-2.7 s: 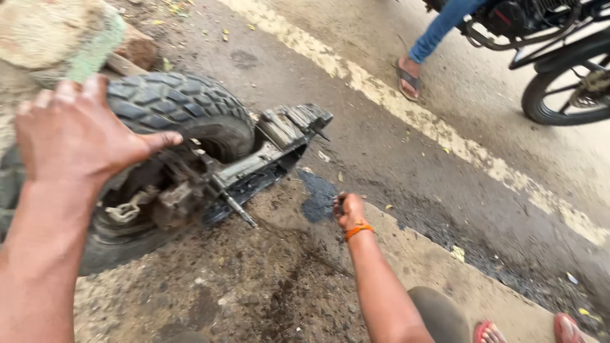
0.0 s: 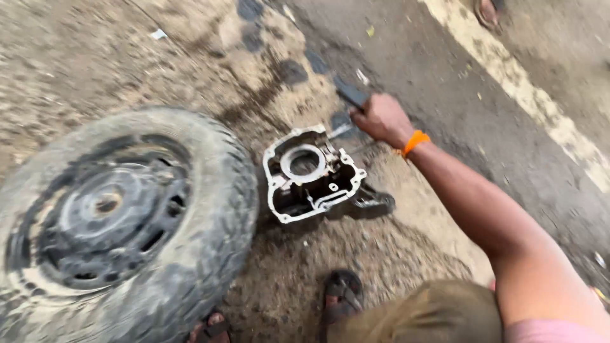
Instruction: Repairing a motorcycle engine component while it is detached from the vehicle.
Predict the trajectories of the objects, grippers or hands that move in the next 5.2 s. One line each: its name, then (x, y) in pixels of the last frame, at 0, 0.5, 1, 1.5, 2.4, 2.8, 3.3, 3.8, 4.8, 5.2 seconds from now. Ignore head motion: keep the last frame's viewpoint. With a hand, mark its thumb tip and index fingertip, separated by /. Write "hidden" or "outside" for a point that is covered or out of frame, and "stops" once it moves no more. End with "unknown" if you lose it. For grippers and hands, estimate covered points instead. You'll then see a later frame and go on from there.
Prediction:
scooter wheel with attached engine crankcase: (167, 210) (175, 210) (204, 177) (204, 180) (205, 167) (201, 161) (199, 161) (201, 163) (201, 174) (199, 173)
flat metal scraper blade: (353, 94) (380, 88) (402, 83) (429, 77) hidden hidden hidden hidden hidden hidden
right hand: (350, 115)/(367, 122) (387, 96)/(397, 115) (438, 48)/(454, 84) (435, 57)/(446, 91) (402, 79)/(411, 102) (377, 88)/(388, 75) (335, 103)/(339, 108) (345, 99)/(353, 111) (326, 96)/(344, 114) (318, 108)/(330, 115)

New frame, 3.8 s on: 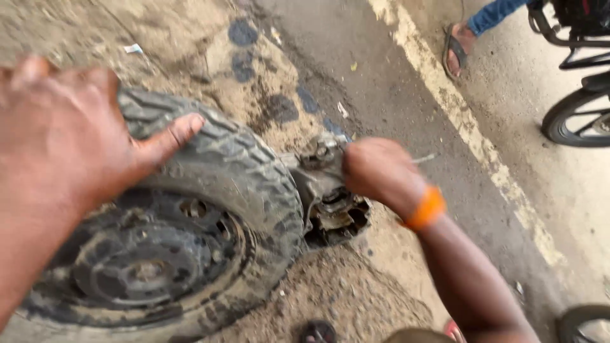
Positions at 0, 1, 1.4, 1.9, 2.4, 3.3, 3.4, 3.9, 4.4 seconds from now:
scooter wheel with attached engine crankcase: (200, 238) (198, 249) (194, 246) (193, 247) (193, 251) (157, 248) (156, 247) (116, 254) (70, 248)
left hand: (179, 138)/(88, 103) (172, 133)/(91, 101) (170, 134)/(86, 103) (164, 135)/(80, 111) (169, 134)/(85, 105) (187, 117)/(106, 102) (199, 114)/(122, 129) (189, 113)/(139, 68) (195, 104)/(175, 85)
right hand: (351, 167)/(359, 181) (335, 164)/(350, 183) (325, 173)/(334, 179) (327, 176)/(335, 185) (329, 176)/(334, 174) (334, 164)/(344, 170) (327, 172)/(336, 171) (312, 169)/(317, 170) (306, 166)/(316, 170)

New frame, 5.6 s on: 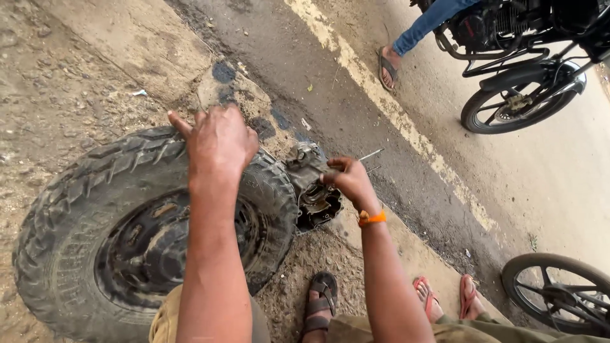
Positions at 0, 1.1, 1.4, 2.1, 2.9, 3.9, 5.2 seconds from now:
flat metal scraper blade: (329, 171) (316, 173) hidden hidden (316, 174) (313, 186) (309, 175)
left hand: (242, 136)/(235, 131) (243, 136)/(235, 137) (240, 138)/(236, 143) stops
right hand: (326, 177)/(328, 164) (316, 178)/(317, 175) (312, 176)/(315, 176) (310, 180)/(310, 177) (315, 180)/(319, 171) (314, 191)/(311, 179) (313, 186)/(315, 180)

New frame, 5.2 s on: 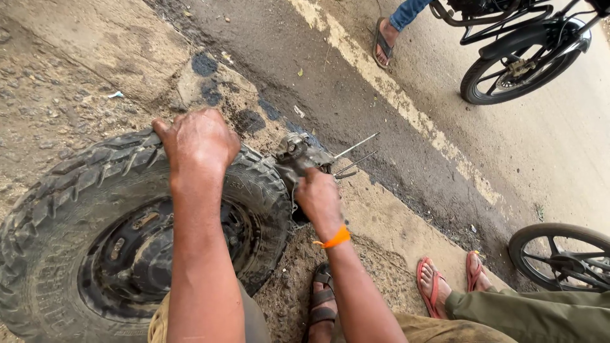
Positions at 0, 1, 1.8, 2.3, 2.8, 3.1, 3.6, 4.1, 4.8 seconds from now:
scooter wheel with attached engine crankcase: (172, 238) (177, 241) (287, 190) (286, 185) (284, 189) (283, 192) (258, 217) (259, 216) (267, 211)
flat metal scraper blade: (301, 168) (336, 177) (354, 166) (346, 176) (349, 182) (358, 176) (394, 194) (351, 170) (373, 172)
left hand: (218, 136)/(217, 144) (289, 140)/(284, 129) (289, 154)/(269, 147) (285, 151)/(262, 146) (283, 150)/(261, 143) (280, 150)/(259, 147) (283, 151)/(267, 138) (292, 152)/(271, 139) (295, 151)/(275, 140)
right hand: (306, 178)/(309, 171) (344, 181)/(346, 178) (357, 177)/(356, 180) (352, 188)/(347, 188) (350, 185)/(349, 192) (362, 179)/(359, 185) (398, 191)/(396, 196) (345, 166)/(346, 168) (350, 168)/(342, 174)

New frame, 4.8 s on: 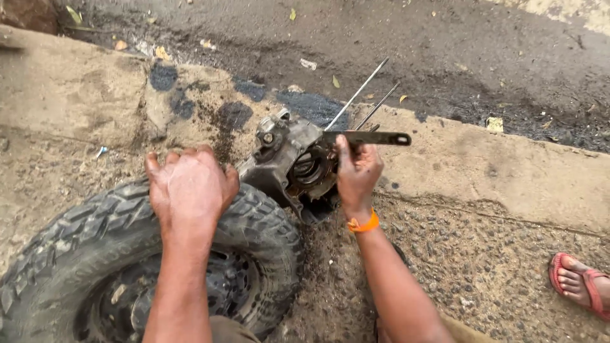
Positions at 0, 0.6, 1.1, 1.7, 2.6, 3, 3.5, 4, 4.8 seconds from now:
scooter wheel with attached engine crankcase: (217, 262) (217, 262) (218, 263) (222, 264) (176, 276) (180, 276) (179, 277) (184, 270) (179, 271)
flat metal scraper blade: (367, 138) (339, 155) (360, 134) (316, 178) (313, 176) (304, 174) (313, 203) (321, 227) (293, 169)
left hand: (231, 171)/(203, 168) (233, 171)/(201, 171) (229, 168)/(203, 181) (227, 167)/(206, 180) (207, 165)/(201, 174) (213, 169)/(207, 173) (211, 166)/(207, 176) (209, 163)/(204, 171) (214, 158)/(211, 158)
right hand: (327, 150)/(326, 158) (328, 149)/(329, 149) (323, 150)/(319, 148) (301, 165)/(303, 164) (299, 174)/(302, 171) (289, 194)/(287, 190) (300, 199)/(293, 197) (317, 219)/(305, 211) (283, 188)/(290, 190)

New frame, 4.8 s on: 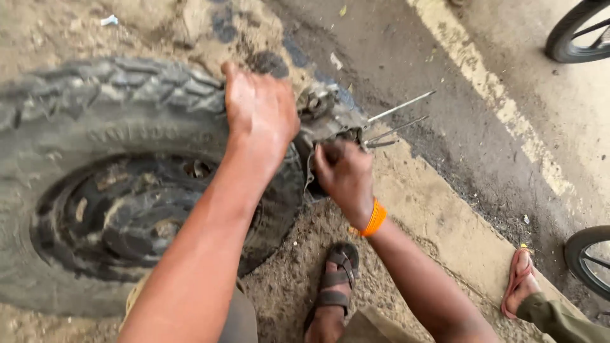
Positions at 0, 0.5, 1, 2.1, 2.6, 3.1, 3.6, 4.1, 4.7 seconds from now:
scooter wheel with attached engine crankcase: (181, 191) (186, 193) (186, 197) (187, 204) (183, 214) (188, 202) (190, 196) (197, 199) (198, 198)
flat metal scraper blade: (334, 150) (345, 156) (357, 154) hidden (344, 203) (342, 207) (350, 210) (338, 216) (352, 194)
left hand: (281, 102)/(270, 101) (278, 109)/(265, 114) (279, 113)/(264, 120) (282, 108)/(266, 127) (283, 113)/(268, 132) (278, 101)/(262, 120) (288, 98)/(264, 108) (293, 107)/(269, 115) (279, 109)/(267, 110)
right hand: (316, 161)/(320, 166) (327, 170)/(329, 179) (333, 163)/(327, 170) (322, 202)/(316, 191) (324, 199)/(321, 205) (323, 200)/(319, 204) (335, 204)/(334, 203) (319, 213)/(316, 214) (334, 197)/(329, 206)

